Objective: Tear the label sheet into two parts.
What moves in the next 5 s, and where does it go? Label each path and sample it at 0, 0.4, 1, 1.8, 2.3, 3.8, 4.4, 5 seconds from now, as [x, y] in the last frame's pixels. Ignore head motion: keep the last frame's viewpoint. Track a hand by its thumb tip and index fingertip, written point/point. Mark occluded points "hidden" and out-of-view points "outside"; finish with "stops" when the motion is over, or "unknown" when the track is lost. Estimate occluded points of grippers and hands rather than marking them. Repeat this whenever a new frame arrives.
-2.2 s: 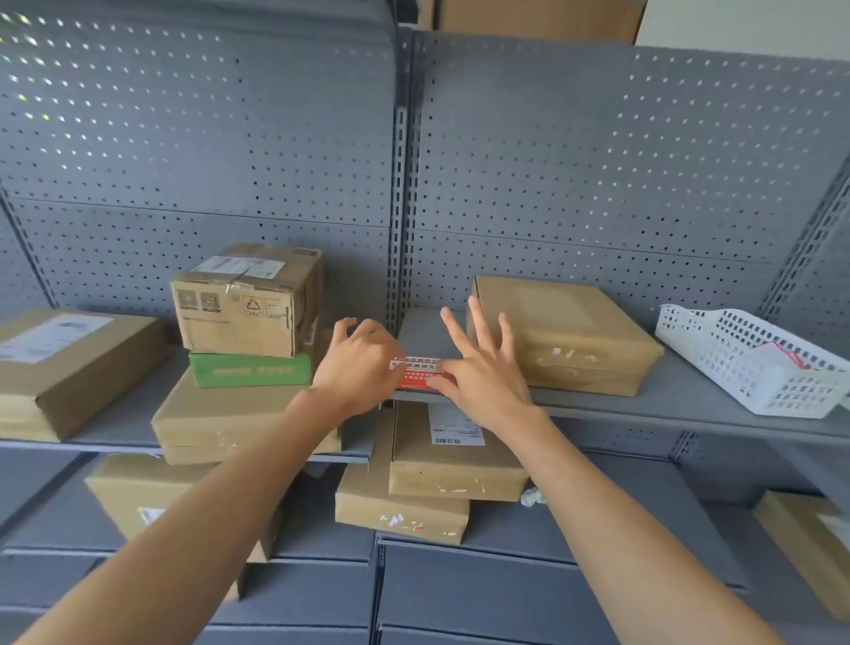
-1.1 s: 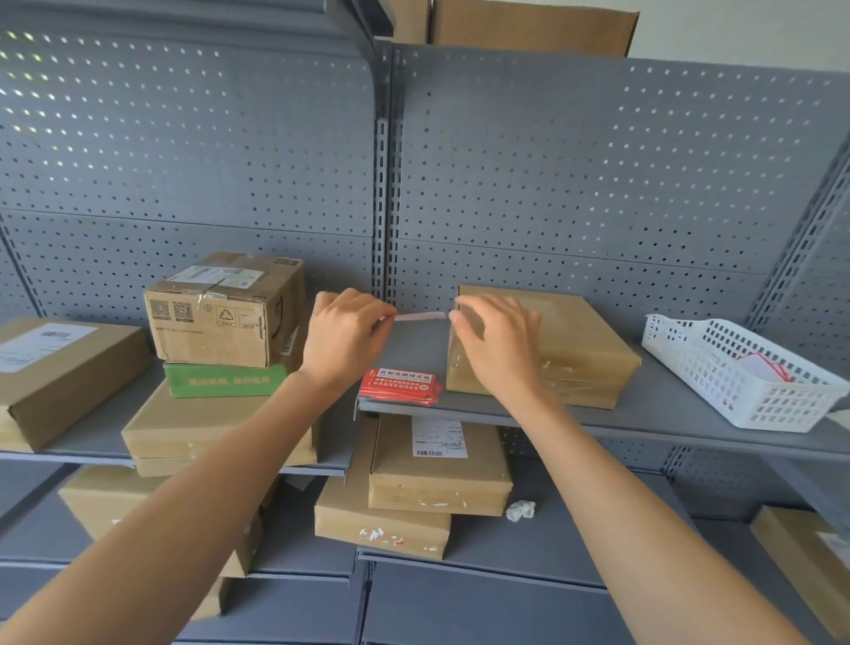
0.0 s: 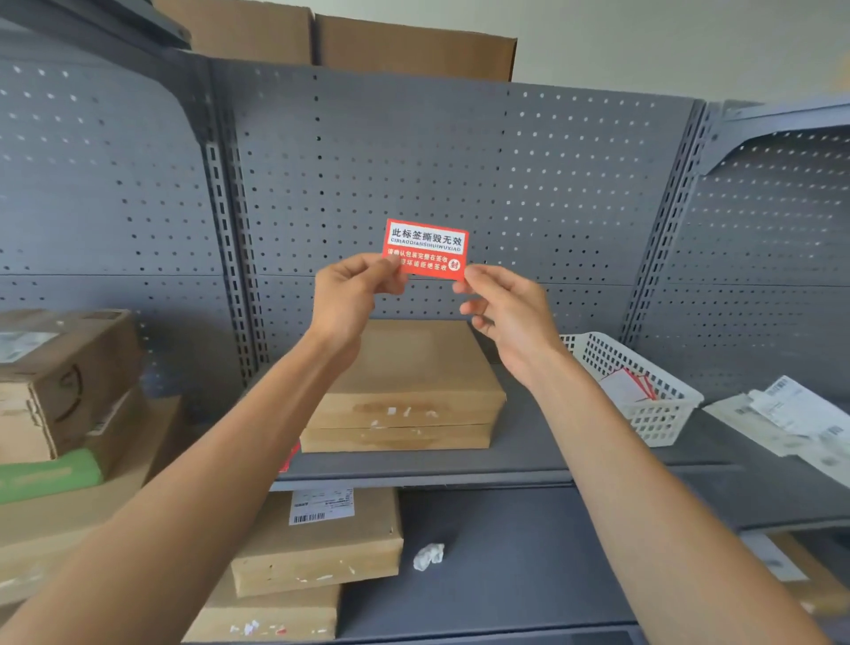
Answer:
red and white label sticker: [425, 250] [418, 242] [420, 235] [458, 251] [454, 259] [449, 288] [447, 291] [432, 255]
left hand: [396, 259]/[401, 275] [391, 251]/[396, 264] [398, 250]/[396, 260] [446, 253]/[456, 261] [444, 257]/[454, 264] [437, 271]/[448, 272] [436, 271]/[443, 285] [391, 257]/[406, 272]
right hand: [469, 274]/[461, 274] [453, 271]/[446, 272] [458, 263]/[446, 266] [469, 257]/[456, 266] [464, 265]/[452, 267] [459, 272]/[449, 278] [457, 283]/[452, 290] [521, 301]/[517, 300]

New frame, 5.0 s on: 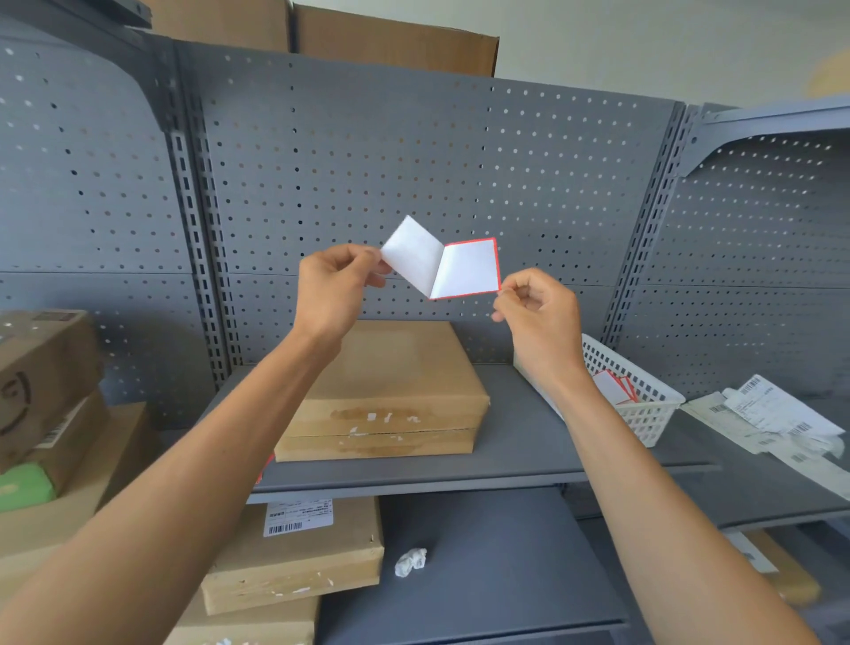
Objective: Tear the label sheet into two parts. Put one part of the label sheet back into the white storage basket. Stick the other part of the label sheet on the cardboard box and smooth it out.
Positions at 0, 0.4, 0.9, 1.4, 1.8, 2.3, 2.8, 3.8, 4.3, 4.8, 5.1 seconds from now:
red and white label sticker: [413, 254] [418, 253] [512, 283] [525, 292] [527, 307] [444, 307] [411, 322] [391, 355] [384, 364] [385, 410] [385, 441]
white red-edged backing paper: [466, 269] [520, 287] [606, 349] [606, 390] stops
left hand: [370, 256]/[386, 272] [372, 248]/[389, 259] [478, 271]/[493, 282] [494, 280]/[511, 291] [501, 292]/[509, 308] [453, 321]/[448, 317] [350, 320]/[364, 335] [327, 363]/[346, 376] [339, 368]/[335, 376] [343, 406]/[344, 414] [347, 432]/[349, 444]
right hand: [505, 303]/[501, 301] [566, 303]/[558, 304] [645, 356]/[632, 362] [669, 382]/[651, 385] [549, 300]/[540, 319] [476, 308]/[463, 311] [457, 317]/[444, 319] [436, 348]/[425, 347] [430, 358]/[419, 359] [429, 409]/[419, 412] [426, 443]/[418, 442]

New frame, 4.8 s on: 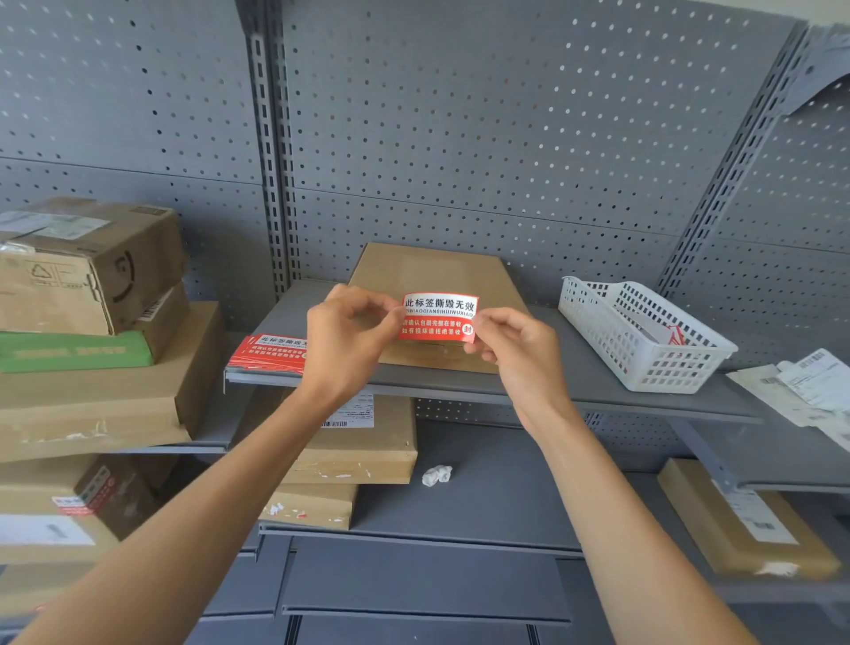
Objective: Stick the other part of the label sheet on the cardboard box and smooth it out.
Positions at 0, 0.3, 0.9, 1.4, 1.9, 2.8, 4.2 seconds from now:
red and white label sticker: [438, 317] [434, 347] [431, 345] [431, 344] [429, 343] [445, 306] [472, 272]
flat brown cardboard box: [433, 305] [433, 305] [433, 305] [433, 305] [433, 305] [449, 293] [475, 272]
left hand: [400, 308]/[401, 315] [400, 335]/[402, 344] [397, 333]/[403, 342] [397, 330]/[398, 336] [393, 335]/[380, 334] [426, 264]/[419, 245] [463, 252]/[428, 200]
right hand: [478, 322]/[469, 323] [471, 356]/[464, 353] [467, 351]/[464, 356] [466, 349]/[466, 357] [464, 347]/[483, 359] [473, 268]/[494, 270] [493, 254]/[522, 220]

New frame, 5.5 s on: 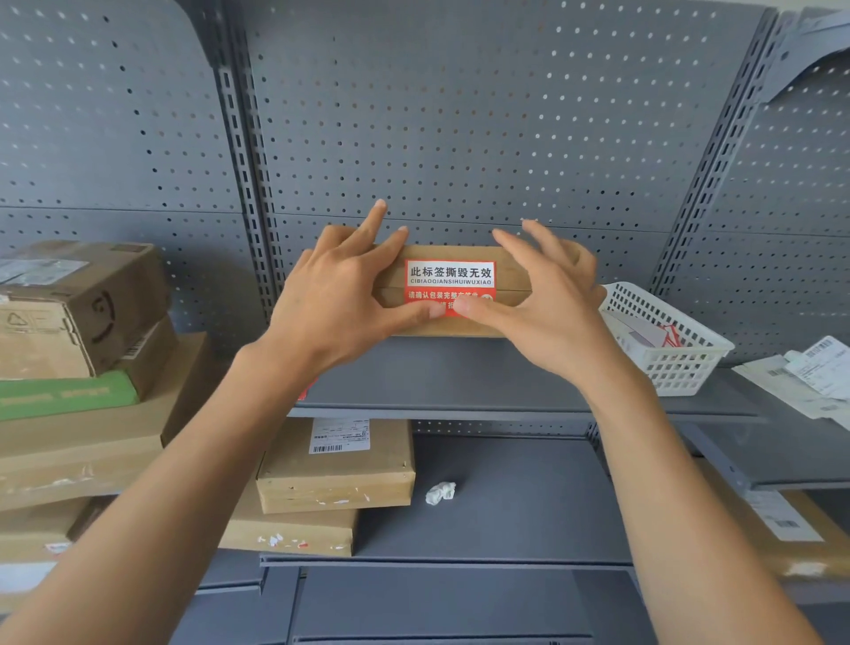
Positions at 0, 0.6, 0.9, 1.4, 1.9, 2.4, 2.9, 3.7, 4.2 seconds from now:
red and white label sticker: [450, 287] [451, 291] [450, 286] [454, 286] [461, 295] [458, 304] [454, 307] [436, 324] [428, 347]
flat brown cardboard box: [452, 290] [454, 293] [453, 289] [457, 287] [461, 297] [458, 304] [453, 308] [436, 317] [425, 323]
left hand: [442, 305]/[405, 227] [416, 309]/[401, 227] [438, 309]/[402, 221] [418, 291]/[402, 221] [427, 263]/[411, 234] [426, 257]/[412, 254] [390, 255]/[401, 260] [397, 340]/[395, 266] [379, 359]/[390, 294]
right hand: [453, 297]/[494, 230] [496, 307]/[498, 227] [460, 294]/[493, 225] [494, 296]/[501, 217] [489, 271]/[505, 234] [480, 263]/[500, 252] [524, 276]/[496, 253] [492, 342]/[482, 270] [488, 361]/[477, 298]

